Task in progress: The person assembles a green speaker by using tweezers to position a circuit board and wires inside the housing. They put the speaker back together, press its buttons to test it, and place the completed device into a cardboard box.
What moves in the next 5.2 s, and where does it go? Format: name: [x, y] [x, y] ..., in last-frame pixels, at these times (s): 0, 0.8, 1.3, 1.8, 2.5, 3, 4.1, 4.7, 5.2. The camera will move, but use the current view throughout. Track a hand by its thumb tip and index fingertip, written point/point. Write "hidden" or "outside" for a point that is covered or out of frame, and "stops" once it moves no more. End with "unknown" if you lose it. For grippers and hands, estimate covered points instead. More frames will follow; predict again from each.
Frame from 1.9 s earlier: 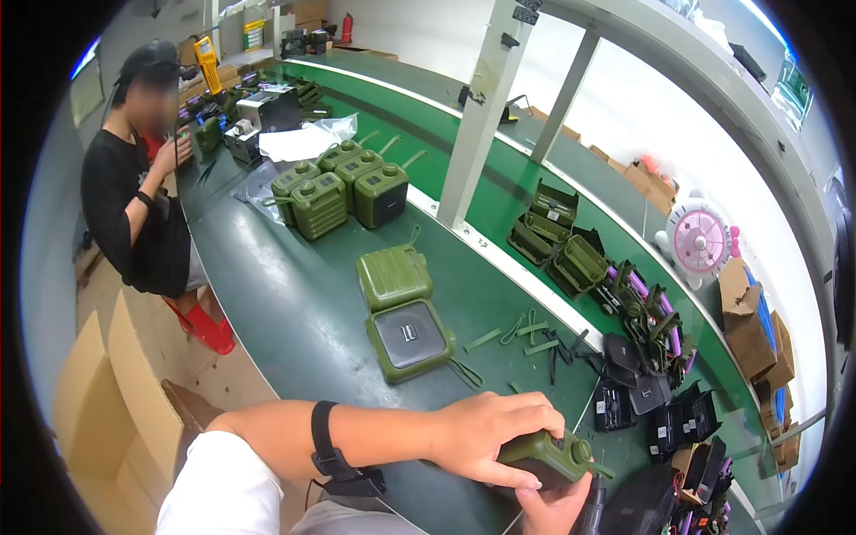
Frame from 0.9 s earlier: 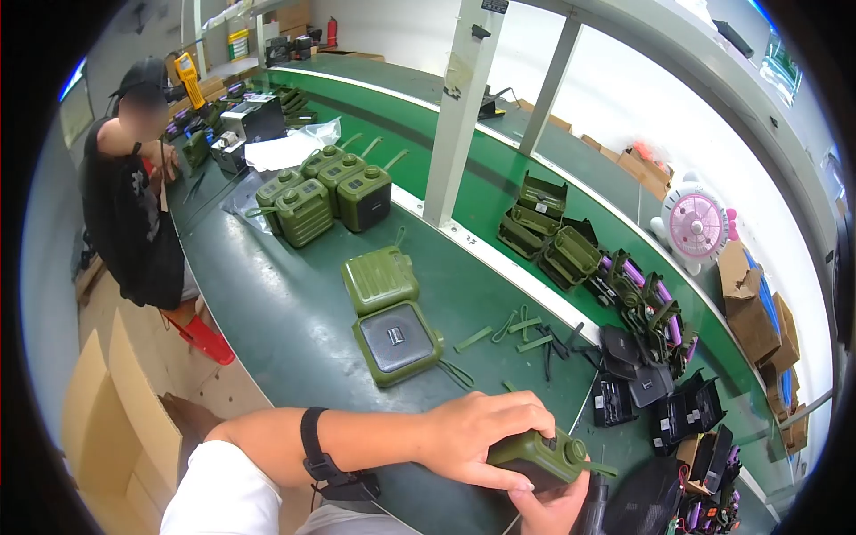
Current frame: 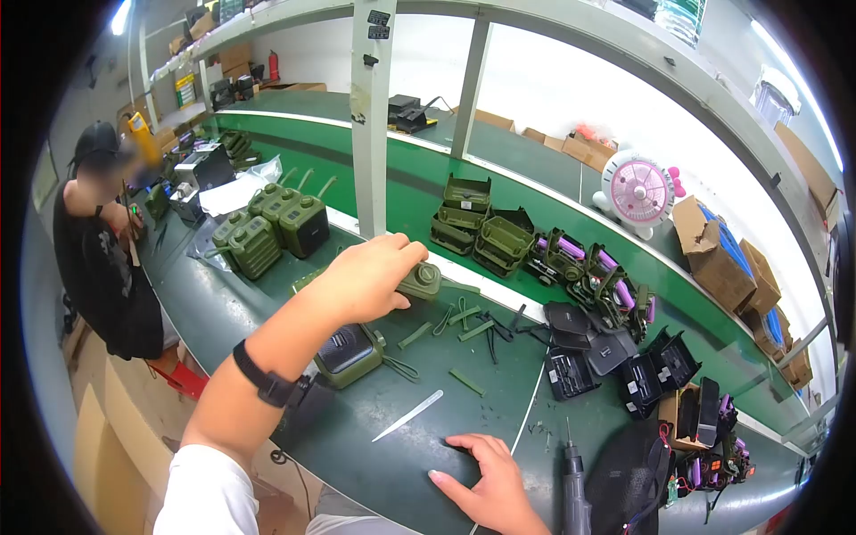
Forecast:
green jerrycan-shaped speaker: [415, 280] [436, 298] stops
green jerrycan-shaped speaker: [348, 353] [355, 356] [507, 429] [501, 444] [507, 451] [501, 456] [490, 461] [487, 429] [494, 434]
left hand: [403, 302]/[420, 256] [383, 385]/[375, 338] [530, 466]/[518, 399] [506, 461]/[504, 429] [508, 468]/[513, 439] [498, 472]/[510, 431] [495, 477]/[503, 427] [511, 466]/[500, 427] [510, 466]/[501, 429]
right hand: [437, 477]/[455, 445] [426, 488]/[435, 455] [467, 485]/[512, 415] [489, 473]/[507, 425] [489, 471]/[494, 427] [475, 483]/[511, 428] [467, 488]/[500, 438] [482, 474]/[509, 435] [483, 477]/[510, 436]

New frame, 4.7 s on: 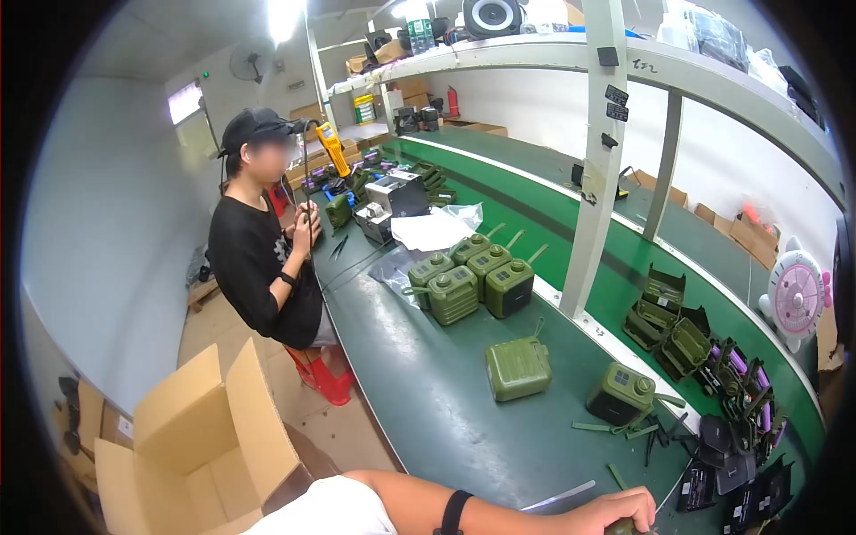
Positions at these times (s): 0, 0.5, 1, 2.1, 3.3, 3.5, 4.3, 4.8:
green jerrycan-shaped speaker: [623, 527] [627, 533] [627, 534] [628, 533] outside stops
left hand: outside/[641, 531] outside/[641, 532] outside/[640, 532] outside/[641, 530] outside/[649, 503] outside/[653, 491] outside/[642, 522] outside/[650, 516]
right hand: outside outside outside outside/[637, 532] outside/[668, 522] outside/[683, 506] outside/[662, 516] outside/[664, 506]

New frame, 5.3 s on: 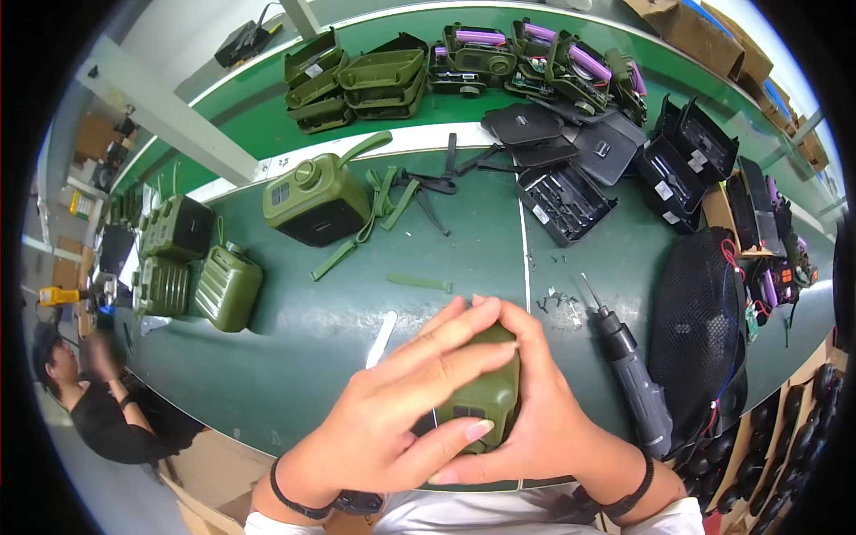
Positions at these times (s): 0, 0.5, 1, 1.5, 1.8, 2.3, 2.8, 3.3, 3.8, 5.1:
green jerrycan-shaped speaker: [477, 388] [462, 435] [485, 422] [491, 398] [493, 398] [498, 397] [501, 410] [501, 412] [486, 426] [203, 270]
left hand: [481, 429]/[501, 354] [461, 496]/[477, 455] [460, 485]/[479, 456] [467, 437]/[488, 378] [479, 406]/[491, 307] [485, 436]/[488, 318] [479, 433]/[494, 339] [479, 436]/[501, 346] outside/[497, 413] [199, 268]/[157, 253]
right hand: [437, 472]/[484, 304] [427, 509]/[449, 361] [414, 511]/[466, 403] [422, 458]/[489, 341] [462, 432]/[495, 320] [514, 403]/[502, 302] [513, 429]/[492, 313] [512, 440]/[492, 319] [516, 429]/[475, 365] [575, 357]/[475, 349]

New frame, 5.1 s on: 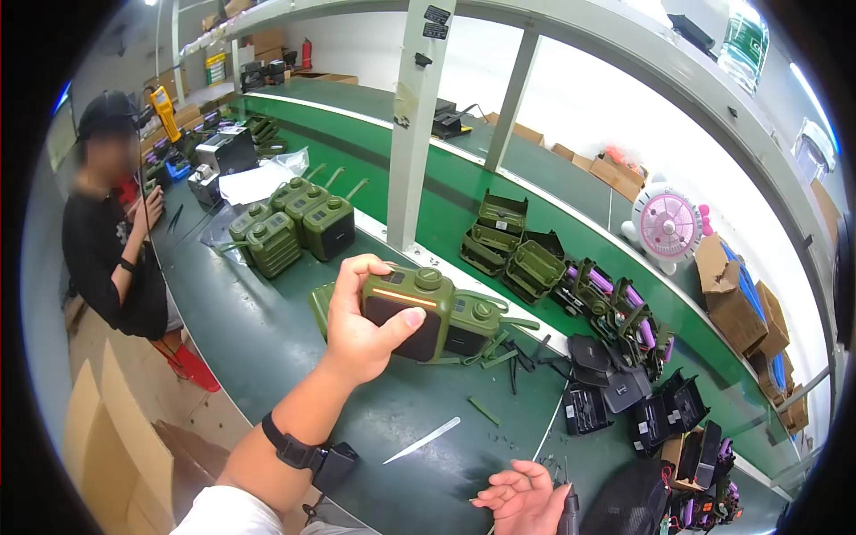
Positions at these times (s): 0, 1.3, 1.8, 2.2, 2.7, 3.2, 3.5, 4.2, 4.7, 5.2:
green jerrycan-shaped speaker: [407, 313] [424, 334] [425, 343] [454, 344] [439, 343] stops
green jerrycan-shaped speaker: [322, 308] [322, 308] [322, 308] [322, 308] [322, 308] [423, 335] [527, 485] [513, 485] [503, 487] [503, 487]
left hand: [419, 316]/[387, 271] [429, 365]/[421, 314] [426, 369]/[430, 329] [451, 372]/[452, 320] [389, 329]/[367, 252] [399, 358]/[416, 273] [511, 504]/[539, 454] [505, 520]/[524, 465] [500, 522]/[527, 472] [509, 519]/[519, 467]
right hand: [569, 483]/[511, 461] [569, 489]/[500, 476] [554, 482]/[496, 474] [548, 482]/[493, 474] [546, 480]/[493, 474] [540, 488]/[534, 454] [505, 519]/[540, 453] [486, 515]/[526, 469] [480, 516]/[524, 468] [476, 517]/[520, 469]

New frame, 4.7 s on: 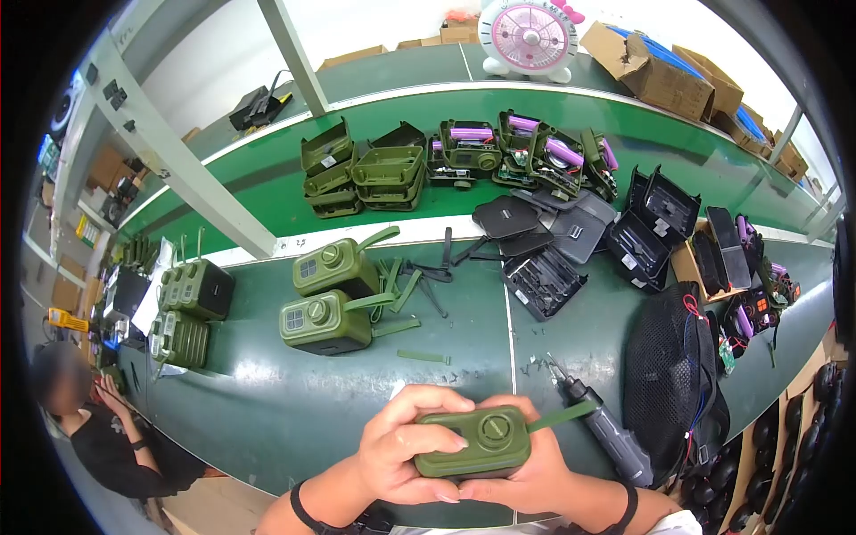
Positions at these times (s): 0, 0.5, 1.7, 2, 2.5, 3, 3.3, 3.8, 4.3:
green jerrycan-shaped speaker: [471, 444] [471, 444] [439, 433] [444, 430] [452, 436] [454, 439] [452, 447] [460, 450] [466, 433]
left hand: [464, 503]/[461, 434] [463, 503]/[453, 429] [432, 472]/[423, 416] [441, 472]/[426, 418] [441, 475]/[429, 418] [442, 477]/[433, 421] [442, 482]/[433, 426] [440, 492]/[428, 436] [444, 471]/[426, 393]
right hand: [452, 495]/[481, 412] [449, 496]/[479, 414] [491, 488]/[496, 391] [487, 476]/[498, 385] [472, 484]/[490, 398] [470, 487]/[484, 405] [462, 498]/[475, 413] [462, 494]/[479, 411] [463, 476]/[486, 399]

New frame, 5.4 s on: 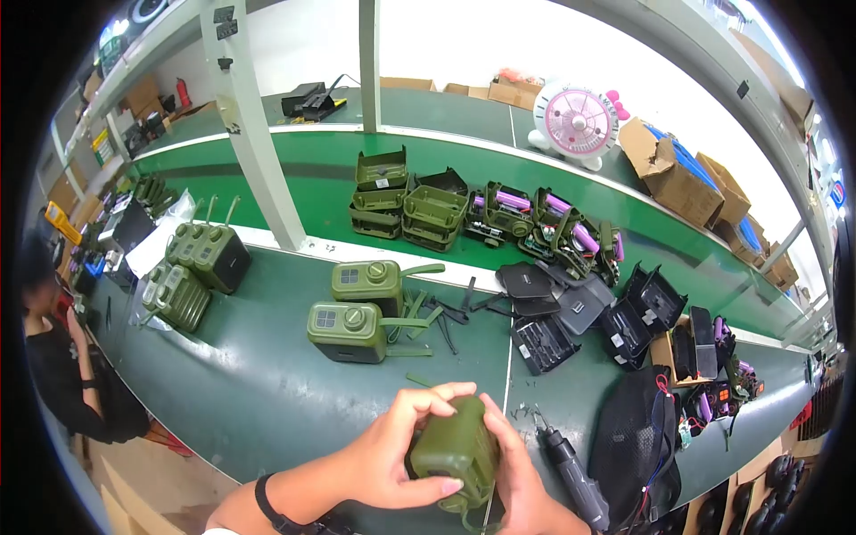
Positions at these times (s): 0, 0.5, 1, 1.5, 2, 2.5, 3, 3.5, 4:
green jerrycan-shaped speaker: [455, 452] [483, 461] [486, 460] [478, 471] [481, 463] [475, 468] [478, 484] [479, 480] [488, 477]
left hand: [456, 485]/[453, 412] [478, 510]/[486, 463] [472, 519]/[464, 487] [465, 512]/[460, 502] [468, 511]/[470, 459] [461, 512]/[459, 466] [472, 527]/[460, 473] [467, 516]/[446, 486] [468, 522]/[454, 475]
right hand: outside/[494, 413] [445, 531]/[507, 399] [446, 529]/[497, 413] [439, 531]/[494, 437] [442, 523]/[491, 420] [435, 533]/[488, 426] outside/[500, 445] outside/[506, 447] outside/[512, 439]

